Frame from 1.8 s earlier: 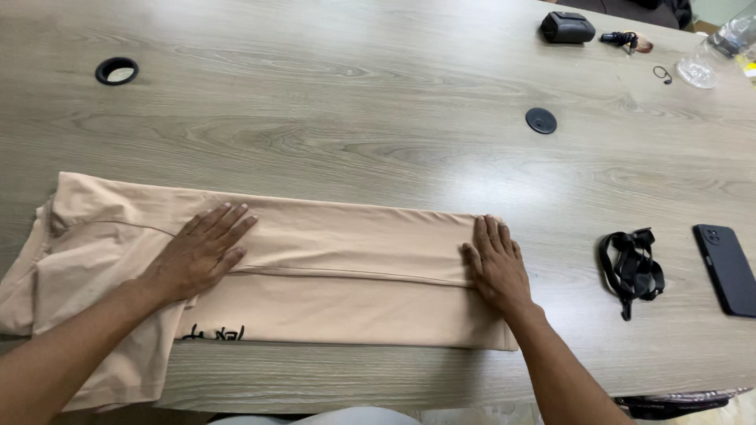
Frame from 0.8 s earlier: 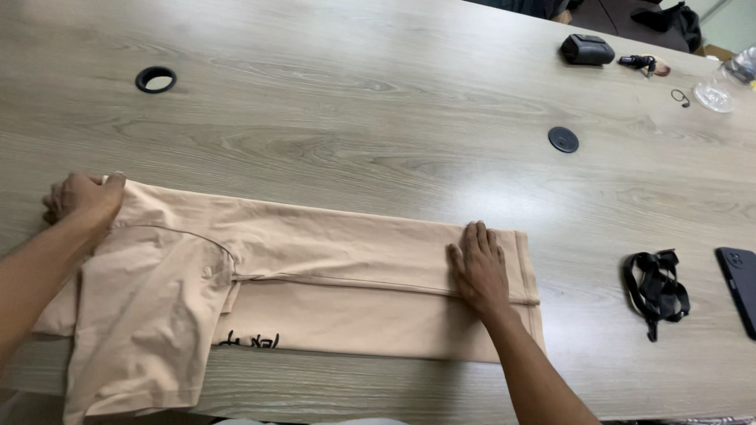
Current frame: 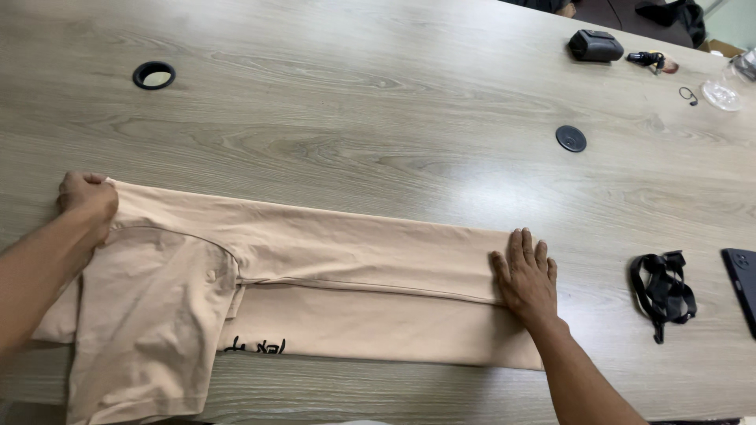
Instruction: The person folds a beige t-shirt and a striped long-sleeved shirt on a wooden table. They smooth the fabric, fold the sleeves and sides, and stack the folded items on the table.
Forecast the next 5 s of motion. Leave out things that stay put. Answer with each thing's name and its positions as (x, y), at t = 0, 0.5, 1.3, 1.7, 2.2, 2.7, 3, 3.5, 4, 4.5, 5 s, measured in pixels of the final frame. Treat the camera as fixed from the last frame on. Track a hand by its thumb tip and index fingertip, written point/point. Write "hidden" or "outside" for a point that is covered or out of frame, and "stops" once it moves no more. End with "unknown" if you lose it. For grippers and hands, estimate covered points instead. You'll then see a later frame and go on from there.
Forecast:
beige t-shirt: (293, 286) (300, 280) (314, 285) (322, 278) (332, 291) (312, 280) (308, 288) (294, 312) (283, 318) (285, 335) (315, 316)
left hand: (109, 187)/(99, 183) (214, 196)/(197, 171) (198, 189)/(169, 157) (311, 250)/(306, 213) (336, 250)/(331, 218) (386, 276)/(380, 236) (353, 271)/(353, 254) (96, 344)/(91, 334) (97, 394)/(94, 382) (47, 399)/(84, 368) (57, 290)/(72, 287)
right hand: (494, 256)/(519, 233) (427, 249)/(448, 219) (512, 240)/(541, 224) (457, 261)/(471, 226) (500, 258)/(511, 230) (503, 267)/(509, 236) (484, 271)/(485, 253) (254, 375)/(259, 359) (198, 401)/(220, 396) (201, 396)/(203, 363) (212, 296)/(218, 291)

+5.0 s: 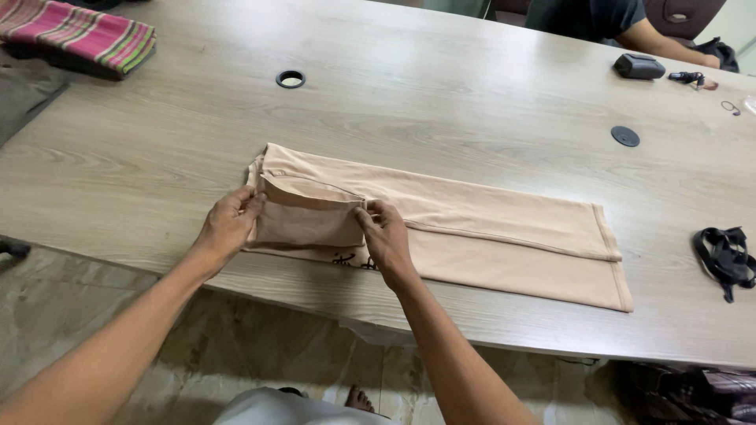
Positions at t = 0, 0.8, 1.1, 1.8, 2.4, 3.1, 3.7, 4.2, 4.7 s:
beige t-shirt: (428, 230) (413, 231) (418, 234) (412, 227) (420, 227) (416, 223) (420, 227) (423, 230) (413, 227)
left hand: (263, 194)/(264, 199) (284, 192)/(285, 205) (286, 196)/(285, 208) (314, 223)/(316, 196) (300, 201)/(300, 177) (304, 192)/(294, 163) (315, 196)/(317, 170) (325, 217)/(325, 190) (361, 242)/(358, 211)
right hand: (358, 208)/(357, 211) (360, 201)/(367, 211) (361, 204)/(369, 210) (317, 224)/(329, 198) (335, 215)/(352, 194) (323, 196)/(340, 176) (339, 203)/(356, 184) (333, 217)/(347, 191) (411, 230)/(429, 208)

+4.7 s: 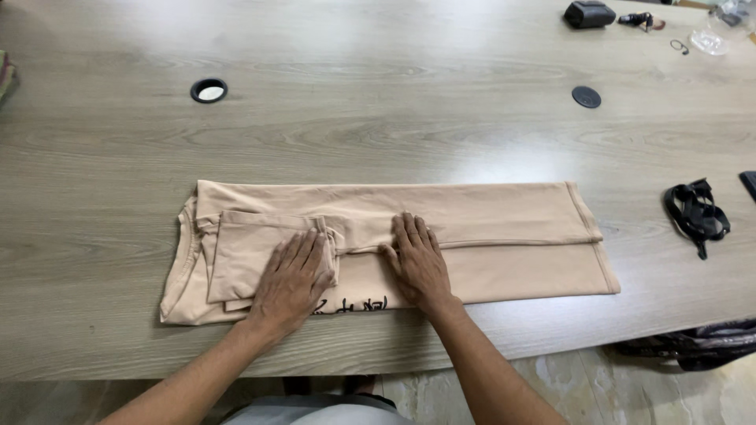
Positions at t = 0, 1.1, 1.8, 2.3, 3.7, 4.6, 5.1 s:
beige t-shirt: (384, 248) (373, 237) (362, 234) (356, 242) (411, 253) (433, 243) (466, 259)
left hand: (328, 271)/(319, 234) (243, 264)/(229, 225) (331, 261)/(327, 223) (356, 284)/(357, 243) (466, 381)/(453, 360) (524, 324)/(505, 337) (545, 361)/(526, 359)
right hand: (383, 246)/(399, 215) (271, 272)/(279, 224) (345, 243)/(366, 209) (461, 268)/(490, 239) (587, 265)/(586, 247) (548, 227)/(541, 225) (587, 252)/(577, 253)

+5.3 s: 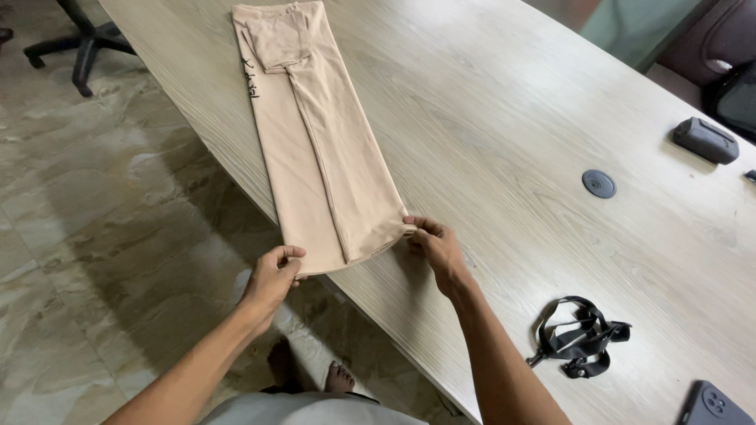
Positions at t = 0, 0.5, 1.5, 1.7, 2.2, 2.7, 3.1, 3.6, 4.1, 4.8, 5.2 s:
beige t-shirt: (310, 132) (316, 138) (312, 123) (312, 122) (310, 121) (310, 118) (310, 116) (305, 118) (307, 115) (321, 152) (326, 152)
left hand: (302, 262)/(307, 253) (297, 260)/(305, 246) (287, 206)/(290, 210) (287, 209)/(288, 215) (286, 210)/(280, 214) (343, 233)/(334, 196) (328, 235)/(318, 196) (287, 250)/(294, 225) (285, 221)/(290, 211) (272, 185)/(274, 179) (257, 134)/(259, 131)
right hand: (412, 234)/(404, 223) (409, 224)/(404, 219) (391, 163)/(388, 162) (390, 164)/(388, 161) (389, 165)/(392, 160) (356, 197)/(367, 172) (379, 196)/(389, 170) (399, 212)/(394, 195) (399, 194)/(396, 185) (420, 155)/(415, 165) (402, 106)/(398, 114)

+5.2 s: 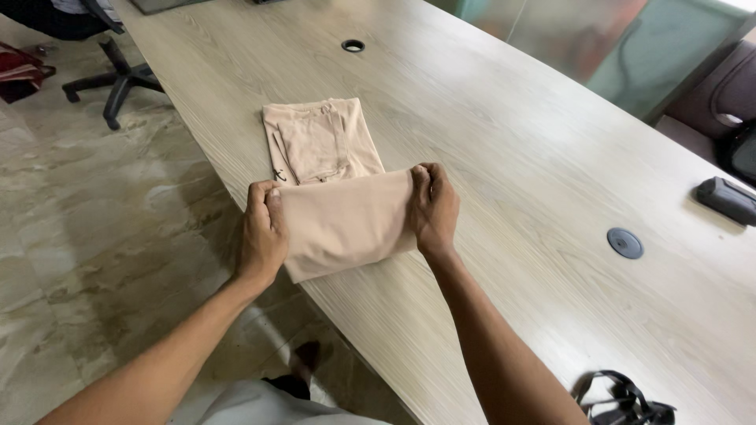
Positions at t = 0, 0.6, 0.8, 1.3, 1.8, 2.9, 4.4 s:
beige t-shirt: (340, 203) (331, 146) (329, 144) (329, 153) (327, 149) (328, 151) (378, 165)
left hand: (275, 193)/(276, 188) (270, 91)/(273, 93) (271, 85)/(275, 91) (280, 94)/(280, 100) (276, 95)/(277, 99) (348, 125)/(360, 106) (355, 178)/(362, 152)
right hand: (419, 166)/(414, 171) (378, 73)/(378, 82) (369, 67)/(370, 77) (363, 78)/(368, 85) (359, 73)/(362, 77) (346, 143)/(377, 142) (394, 192)/(422, 181)

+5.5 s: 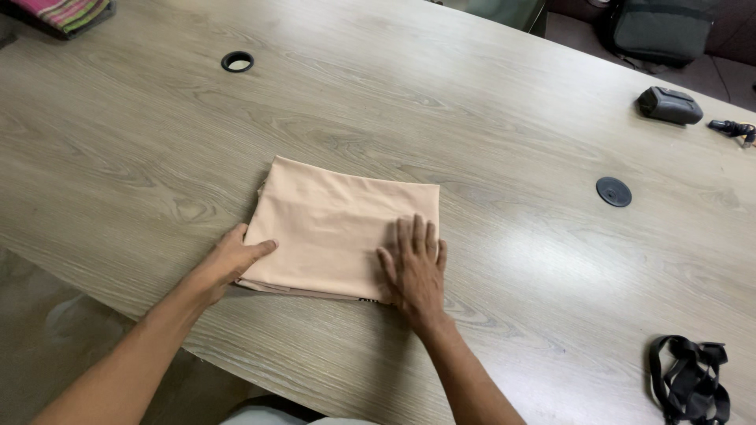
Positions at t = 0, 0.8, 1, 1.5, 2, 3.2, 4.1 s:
beige t-shirt: (343, 234) (387, 238) (371, 251) (148, 273) outside outside outside
left hand: (275, 244)/(253, 233) (278, 237)/(300, 243) (238, 262)/(240, 241) outside/(4, 215) outside outside outside
right hand: (377, 247)/(402, 211) (347, 266)/(335, 232) (321, 244)/(319, 224) (153, 235)/(170, 234) outside outside outside

